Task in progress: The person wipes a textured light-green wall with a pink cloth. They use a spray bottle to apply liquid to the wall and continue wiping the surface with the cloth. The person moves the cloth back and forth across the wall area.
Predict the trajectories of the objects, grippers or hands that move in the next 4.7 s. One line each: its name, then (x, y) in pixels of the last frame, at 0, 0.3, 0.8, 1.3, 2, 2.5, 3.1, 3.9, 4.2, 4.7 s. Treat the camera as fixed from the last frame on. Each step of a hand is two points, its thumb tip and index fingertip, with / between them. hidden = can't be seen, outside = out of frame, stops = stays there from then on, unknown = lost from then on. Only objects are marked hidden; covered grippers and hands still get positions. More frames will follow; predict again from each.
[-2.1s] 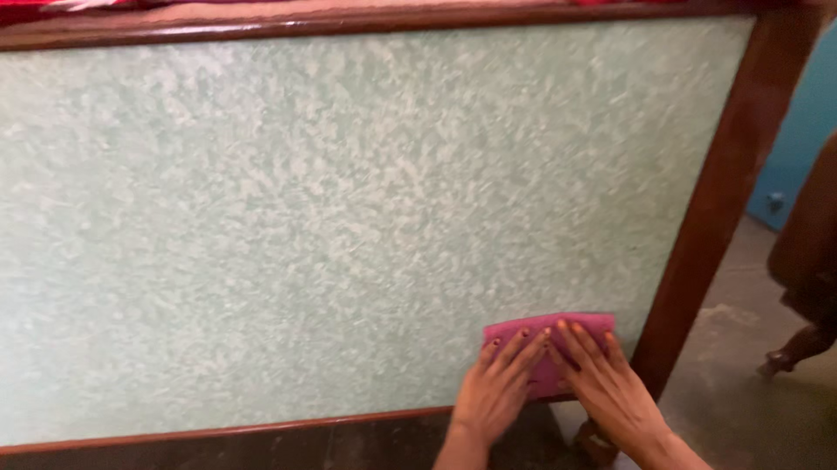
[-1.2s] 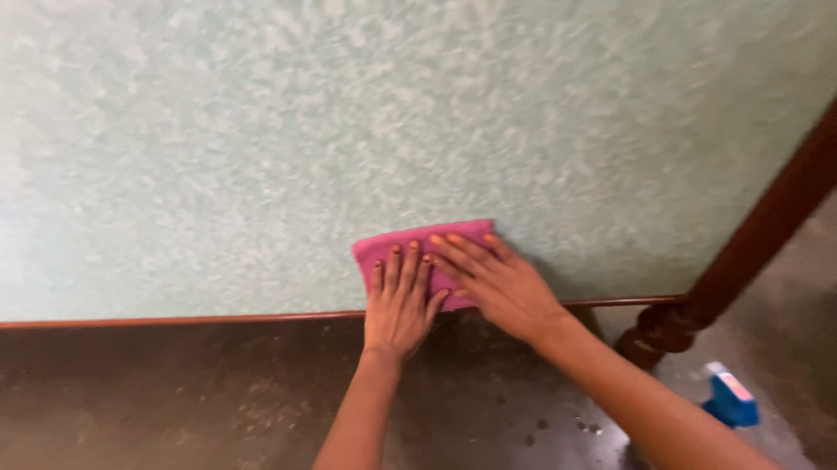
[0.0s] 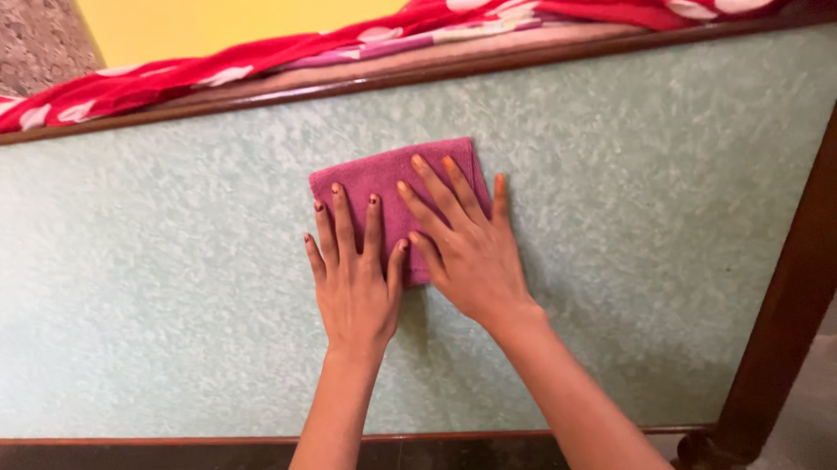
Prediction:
pink cloth: (399, 215) (525, 200) (657, 181) (364, 250) (644, 254) (590, 311) (419, 343) (623, 343) (459, 367) (462, 385)
left hand: (403, 243)/(371, 198) (520, 224)/(498, 172) (636, 207)/(632, 144) (375, 290)/(336, 242) (646, 299)/(627, 232) (570, 352)/(562, 287) (429, 378)/(397, 330) (606, 378)/(598, 325) (456, 400)/(437, 354) (474, 417)/(440, 369)
right hand: (417, 237)/(404, 186) (552, 231)/(553, 183) (643, 231)/(686, 169) (395, 298)/(385, 239) (664, 309)/(684, 242) (571, 355)/(568, 282) (444, 376)/(417, 325) (626, 385)/(615, 323) (483, 396)/(452, 352) (496, 410)/(461, 372)

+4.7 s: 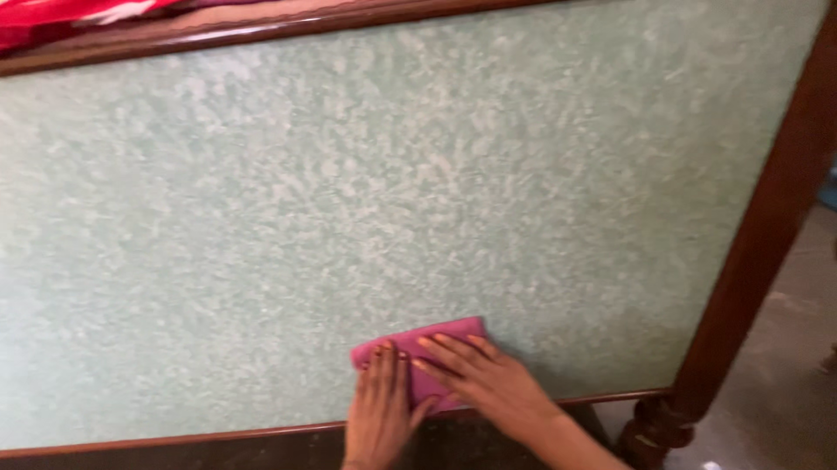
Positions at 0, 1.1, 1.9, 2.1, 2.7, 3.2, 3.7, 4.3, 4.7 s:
pink cloth: (421, 367) (326, 405) (609, 337) (633, 341) (385, 294) (472, 245) (644, 264) (293, 201) (367, 158)
left hand: (434, 397)/(397, 351) (342, 431)/(306, 393) (594, 372)/(588, 320) (625, 371)/(618, 314) (416, 339)/(362, 281) (480, 289)/(439, 220) (637, 310)/(633, 241) (314, 270)/(263, 212) (384, 235)/(356, 173)
right hand: (456, 391)/(419, 355) (359, 420)/(319, 390) (632, 375)/(603, 320) (641, 377)/(637, 318) (408, 313)/(375, 269) (481, 263)/(472, 204) (637, 315)/(658, 265) (351, 275)/(307, 203) (422, 244)/(406, 185)

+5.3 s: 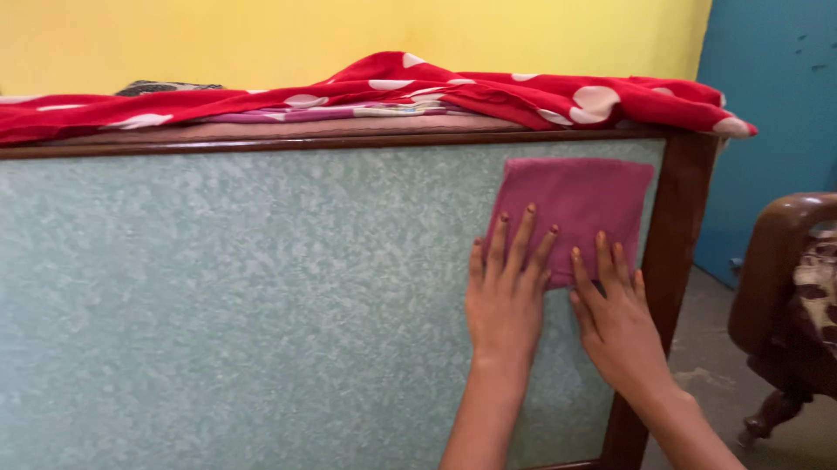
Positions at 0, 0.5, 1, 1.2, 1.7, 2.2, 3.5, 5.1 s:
pink cloth: (566, 223) (280, 235) (340, 264) (482, 257) (560, 312) (296, 356) (461, 372) (366, 376)
left hand: (545, 273)/(550, 226) (292, 297)/(262, 249) (348, 320)/(324, 274) (477, 308)/(468, 261) (536, 355)/(541, 308) (308, 409)/(278, 364) (454, 420)/(448, 366) (372, 428)/(353, 370)
right hand: (572, 294)/(573, 251) (331, 315)/(309, 267) (406, 337)/(376, 296) (532, 335)/(506, 288) (576, 347)/(589, 297) (324, 386)/(311, 338) (476, 407)/(481, 350) outside

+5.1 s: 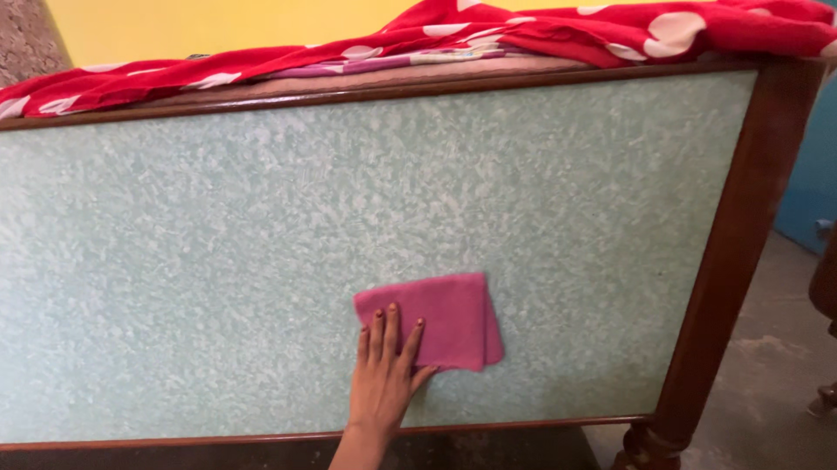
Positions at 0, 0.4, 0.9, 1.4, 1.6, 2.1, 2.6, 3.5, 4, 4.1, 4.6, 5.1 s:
pink cloth: (429, 322) (554, 258) (513, 203) (342, 233) (393, 222) (627, 236) (522, 265) (496, 333) (612, 328) (569, 335) (358, 379) (531, 389)
left hand: (435, 367)/(417, 316) (556, 313)/(546, 250) (519, 268)/(496, 194) (375, 287)/(319, 242) (415, 275)/(368, 222) (618, 300)/(606, 225) (500, 309)/(497, 253) (495, 372)/(485, 318) (600, 376)/(596, 319) (556, 378)/(554, 327) (353, 414)/(337, 371) (526, 426)/(518, 385)
right hand: outside/(502, 468) (580, 308)/(594, 252) (535, 243)/(542, 189) (388, 271)/(359, 217) (438, 260)/(421, 215) (646, 285)/(657, 230) (529, 297)/(527, 242) (520, 359)/(500, 314) (603, 369)/(607, 315) (566, 372)/(564, 321) (364, 407)/(349, 362) (554, 409)/(527, 369)

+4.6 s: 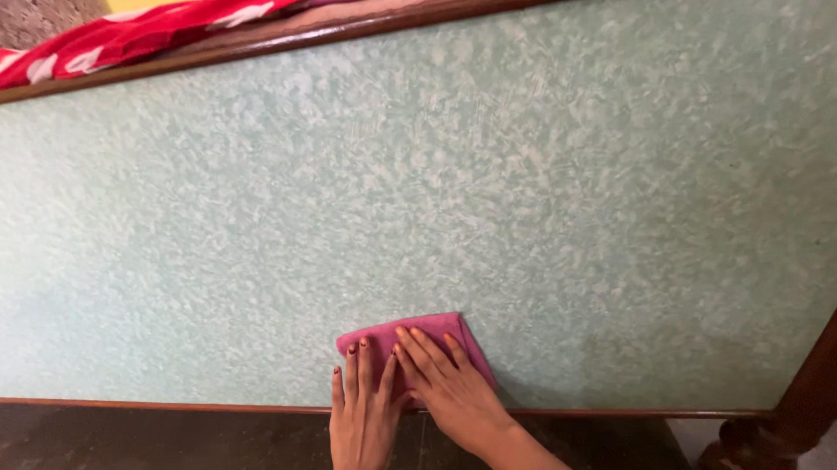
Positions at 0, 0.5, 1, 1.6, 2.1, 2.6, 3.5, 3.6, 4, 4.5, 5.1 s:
pink cloth: (413, 362) (611, 375) (666, 366) (442, 373) outside (483, 234) (451, 241) (454, 299) (627, 216) (367, 262) (571, 304)
left hand: (409, 395)/(389, 351) (600, 412)/(593, 368) (630, 404)/(639, 361) (421, 418)/(410, 378) (459, 232)/(409, 175) (433, 276)/(387, 214) (374, 317)/(337, 258) (370, 325)/(334, 267) (379, 346)/(347, 297) (336, 364)/(291, 329) (367, 367)/(327, 327)
right hand: (421, 393)/(403, 346) (642, 404)/(610, 358) (654, 398)/(648, 350) (448, 401)/(407, 372) (783, 198)/outside (441, 284)/(413, 232) (423, 281)/(388, 235) (442, 333)/(387, 306) (570, 254)/(559, 194) (356, 296)/(297, 272) (540, 336)/(507, 304)

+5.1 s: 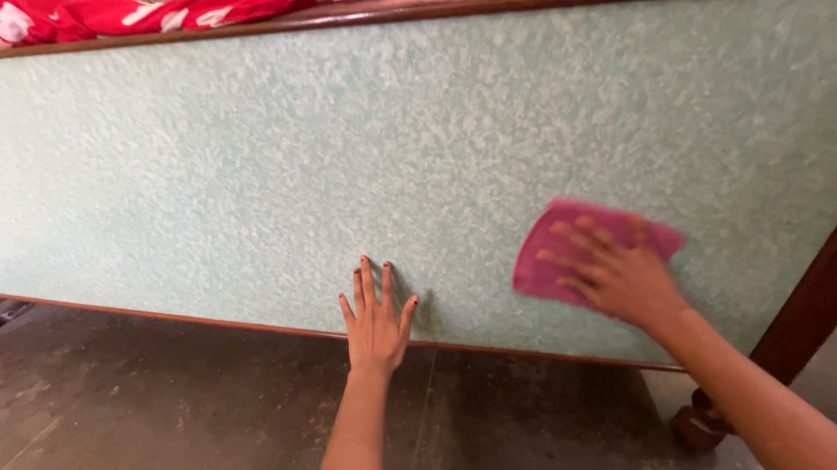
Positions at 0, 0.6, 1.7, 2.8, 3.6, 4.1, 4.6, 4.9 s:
pink cloth: (592, 257) (432, 273) (421, 316) (563, 219) (643, 330) (571, 174) (719, 191) (684, 128)
left hand: (413, 298)/(382, 263) (384, 345)/(362, 304) (374, 364)/(359, 316) (503, 204)/(473, 157) (517, 226)/(498, 179) (495, 231)/(470, 185) (464, 233)/(438, 190) (468, 229)/(439, 185)
right hand: (563, 284)/(540, 252) (408, 296)/(385, 268) (408, 340)/(379, 313) (529, 240)/(519, 198) (613, 339)/(616, 300) (525, 191)/(542, 135) (675, 205)/(728, 142) (628, 115)/(697, 54)

